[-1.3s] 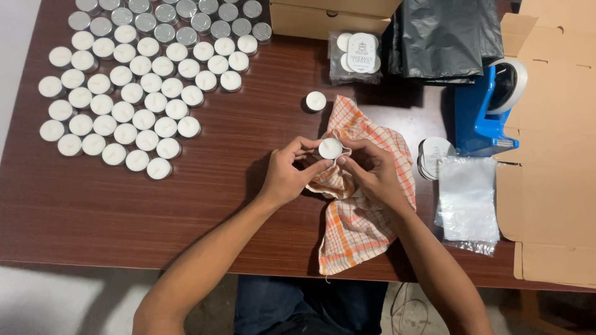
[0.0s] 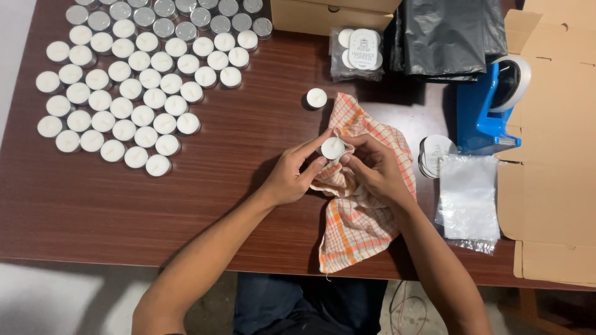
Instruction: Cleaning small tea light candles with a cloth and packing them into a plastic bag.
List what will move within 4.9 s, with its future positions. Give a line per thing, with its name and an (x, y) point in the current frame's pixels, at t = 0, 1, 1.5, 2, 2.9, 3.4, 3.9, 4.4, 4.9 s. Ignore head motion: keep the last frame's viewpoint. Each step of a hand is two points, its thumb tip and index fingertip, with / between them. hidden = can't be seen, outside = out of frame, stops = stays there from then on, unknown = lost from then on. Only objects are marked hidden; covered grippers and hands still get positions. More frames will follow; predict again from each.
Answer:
white tea light candle: (332, 148) (335, 145) (332, 146) (335, 149) (295, 115) (302, 109) (309, 97) stops
white tea light candle: (231, 77) (231, 77) (231, 77) (231, 77) (231, 77) (231, 77) (231, 77) (231, 77) (246, 91)
left hand: (324, 159)/(333, 131) (332, 159)/(332, 133) (327, 158)/(331, 131) (325, 158)/(333, 130) (299, 126)/(290, 107) (304, 122)/(292, 105) (311, 113)/(297, 94) (254, 99)/(228, 80) (255, 101)/(232, 85)
right hand: (341, 160)/(340, 137) (339, 157)/(336, 127) (343, 154)/(341, 138) (338, 160)/(337, 136) (341, 154)/(340, 145) (339, 158)/(336, 149) stops

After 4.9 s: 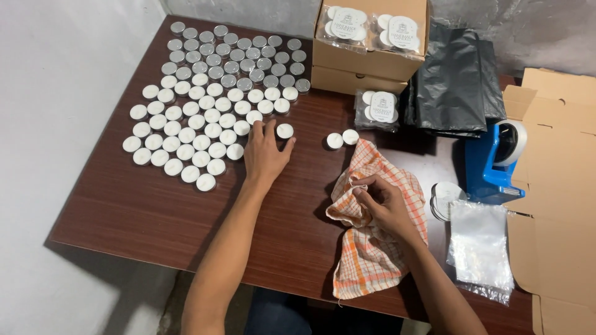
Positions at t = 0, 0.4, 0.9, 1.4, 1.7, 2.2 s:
white tea light candle: (285, 131) (345, 167) (356, 187) (362, 215) (363, 224) (365, 233)
orange and white checkered cloth: (372, 223) (374, 222) (378, 222) (378, 226) (378, 227) (384, 230)
left hand: (291, 139)/(275, 126) (348, 179)/(344, 156) (357, 200)/(358, 177) (360, 230)/(366, 206) (360, 238)/(366, 215) (358, 246)/(365, 225)
right hand: (355, 192)/(353, 184) (365, 184)/(364, 168) (371, 183)/(374, 183) (389, 191)/(389, 189) (410, 170)/(415, 168) (400, 169)/(413, 175)

